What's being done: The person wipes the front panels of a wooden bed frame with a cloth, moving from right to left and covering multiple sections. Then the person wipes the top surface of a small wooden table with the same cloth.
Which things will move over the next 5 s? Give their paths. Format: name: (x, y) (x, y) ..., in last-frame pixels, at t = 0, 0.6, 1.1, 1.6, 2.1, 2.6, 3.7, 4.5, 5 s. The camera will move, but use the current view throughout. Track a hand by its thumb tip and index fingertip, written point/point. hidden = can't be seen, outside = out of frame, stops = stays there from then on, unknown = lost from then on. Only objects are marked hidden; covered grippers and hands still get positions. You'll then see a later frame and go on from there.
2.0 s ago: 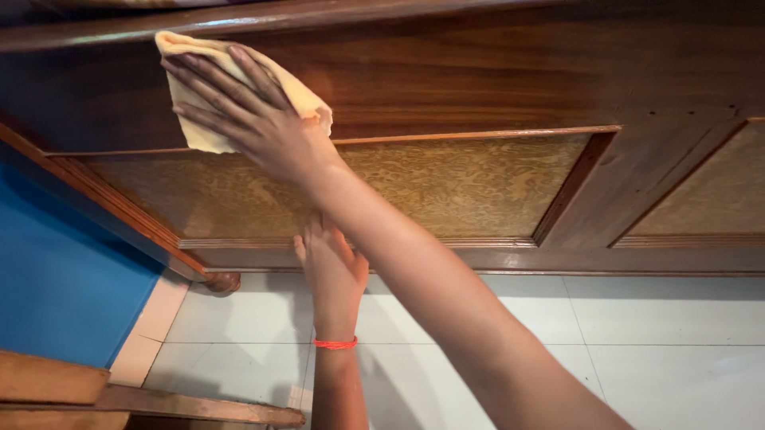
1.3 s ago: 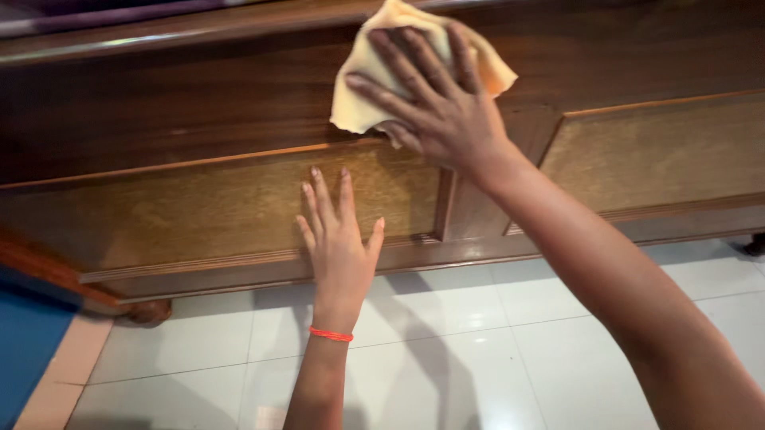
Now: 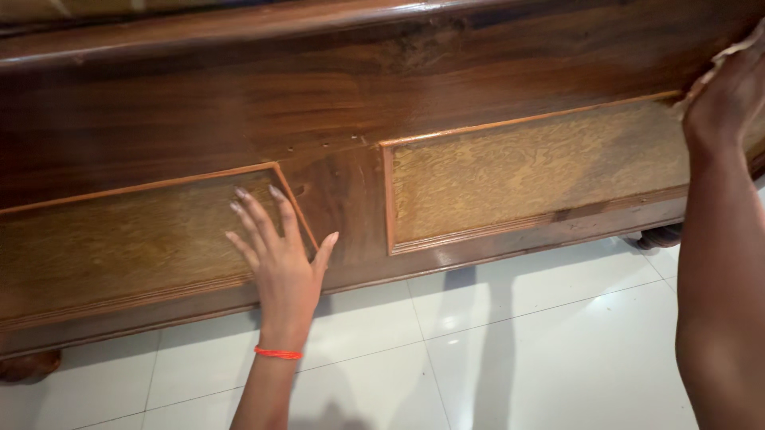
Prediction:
pale yellow cleaning cloth: (722, 62) (460, 120) (367, 199) (365, 250) (364, 87) (94, 130) (113, 119) (473, 72) (669, 62)
left hand: (336, 231)/(273, 187) (326, 249)/(285, 192) (287, 266)/(249, 211) (260, 278)/(216, 223) (214, 290)/(168, 238) (149, 299)/(88, 254) (219, 275)/(167, 224) (309, 248)/(261, 201) (316, 249)/(265, 201)
right hand: (752, 47)/(739, 27) (440, 144)/(456, 99) (337, 218)/(341, 188) (347, 273)/(341, 246) (329, 98)/(330, 47) (60, 163)/(9, 117) (115, 183)/(28, 139) (442, 106)/(452, 49) (668, 65)/(688, 36)

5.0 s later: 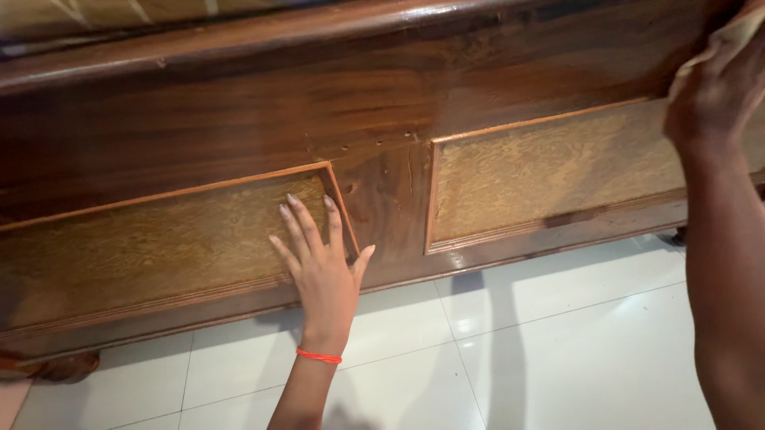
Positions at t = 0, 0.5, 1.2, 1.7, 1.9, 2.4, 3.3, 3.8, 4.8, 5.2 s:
pale yellow cleaning cloth: (720, 50) (550, 73) (404, 255) (473, 175) (581, 146) (669, 117) (475, 219) (675, 149) (637, 132) (666, 126)
left hand: (374, 243)/(327, 197) (370, 247)/(330, 197) (338, 282)/(308, 230) (367, 273)/(337, 225) (373, 266)/(337, 226) (373, 264)/(337, 227) (374, 275)/(341, 236) (375, 274)/(337, 237) (378, 274)/(338, 239) (384, 278)/(346, 239)
right hand: (721, 53)/(739, 24) (545, 95)/(564, 50) (385, 277)/(379, 250) (454, 199)/(465, 163) (554, 164)/(593, 133) (636, 136)/(692, 123) (454, 240)/(462, 212) (656, 154)/(726, 144) (607, 146)/(652, 115) (691, 135)/(695, 118)

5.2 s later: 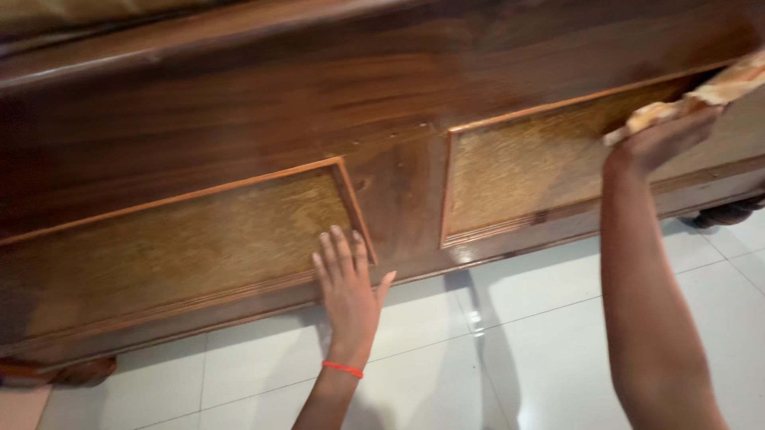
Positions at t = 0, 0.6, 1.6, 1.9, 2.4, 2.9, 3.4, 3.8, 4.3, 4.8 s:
pale yellow cleaning cloth: (693, 102) (363, 97) (363, 123) (248, 132) (404, 26) (313, 56) (371, 105) (367, 128) (360, 32) (303, 31)
left hand: (395, 271)/(355, 232) (383, 279)/(354, 231) (318, 276)/(266, 228) (259, 266)/(184, 222) (221, 210)/(112, 160) (228, 204)/(139, 168) (215, 257)/(176, 222) (199, 279)/(167, 239) (200, 288)/(191, 246) (211, 259)/(217, 223)
right hand: (723, 111)/(725, 92) (340, 127)/(325, 75) (335, 168)/(328, 112) (230, 183)/(185, 132) (379, 34)/(385, 8) (294, 72)/(273, 9) (340, 155)/(327, 93) (344, 164)/(326, 117) (319, 19)/(333, 0) outside

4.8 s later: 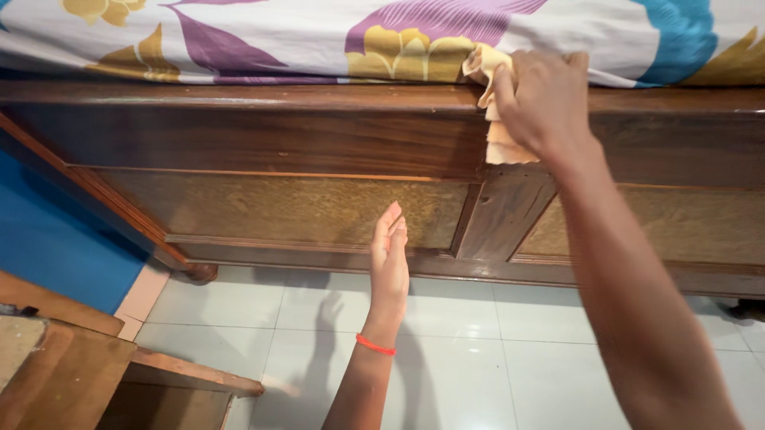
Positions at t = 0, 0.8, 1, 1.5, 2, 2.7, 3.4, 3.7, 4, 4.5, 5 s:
pale yellow cleaning cloth: (504, 103) (354, 173) (220, 243) (88, 399) (158, 346) outside outside outside outside outside outside
left hand: (398, 226)/(397, 203) (147, 299)/(113, 236) outside outside outside outside outside outside outside outside outside
right hand: (504, 65)/(515, 81) (371, 125)/(338, 132) (245, 197)/(203, 207) outside/(11, 409) (134, 404)/(111, 359) outside outside outside outside outside outside

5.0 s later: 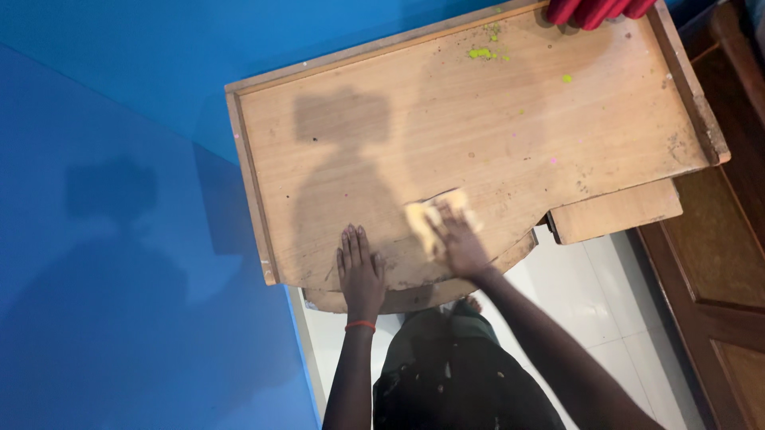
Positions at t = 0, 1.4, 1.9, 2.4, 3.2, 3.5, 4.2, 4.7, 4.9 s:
pale yellow cleaning cloth: (441, 220) (495, 215) (375, 210) (333, 192) (325, 171) (361, 162) (439, 146) (361, 201) (361, 249)
left hand: (377, 254)/(358, 228) (389, 262)/(373, 230) (328, 249)/(311, 220) (297, 222)/(287, 199) (340, 278)/(322, 248) (330, 284)/(305, 256) (342, 275)/(323, 245) (330, 271)/(319, 246) (320, 266)/(312, 243)
right hand: (432, 247)/(426, 212) (470, 229)/(479, 197) (353, 232)/(351, 200) (314, 215)/(308, 180) (308, 192)/(303, 161) (345, 180)/(340, 146) (412, 161)/(426, 126) (355, 221)/(346, 192) (364, 259)/(363, 231)

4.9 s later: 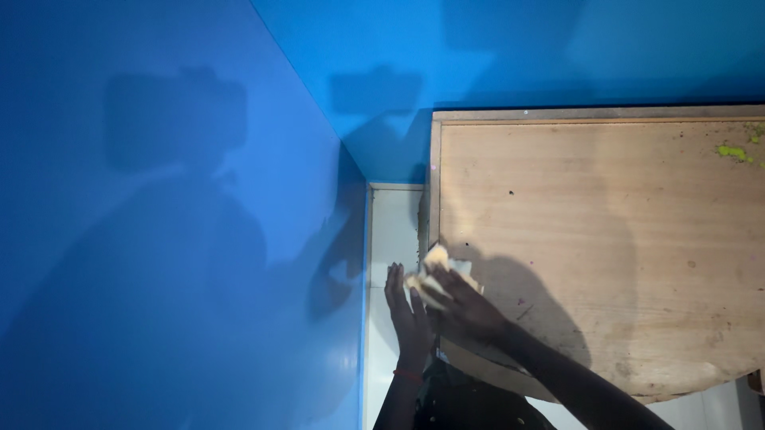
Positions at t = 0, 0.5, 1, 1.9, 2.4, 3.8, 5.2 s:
pale yellow cleaning cloth: (442, 274) (474, 212) (626, 214) (527, 252) (686, 240) (454, 266) (473, 258)
left hand: (413, 289)/(401, 267) (425, 296)/(412, 268) (437, 294)/(425, 266) (450, 315)/(430, 290) (428, 306)/(398, 287) (436, 317)/(405, 293) (489, 284)/(460, 260)
right hand: (447, 283)/(442, 256) (451, 244)/(451, 210) (581, 219)/(611, 193) (502, 271)/(502, 240) (654, 245)/(679, 217) (444, 295)/(430, 267) (491, 252)/(488, 227)

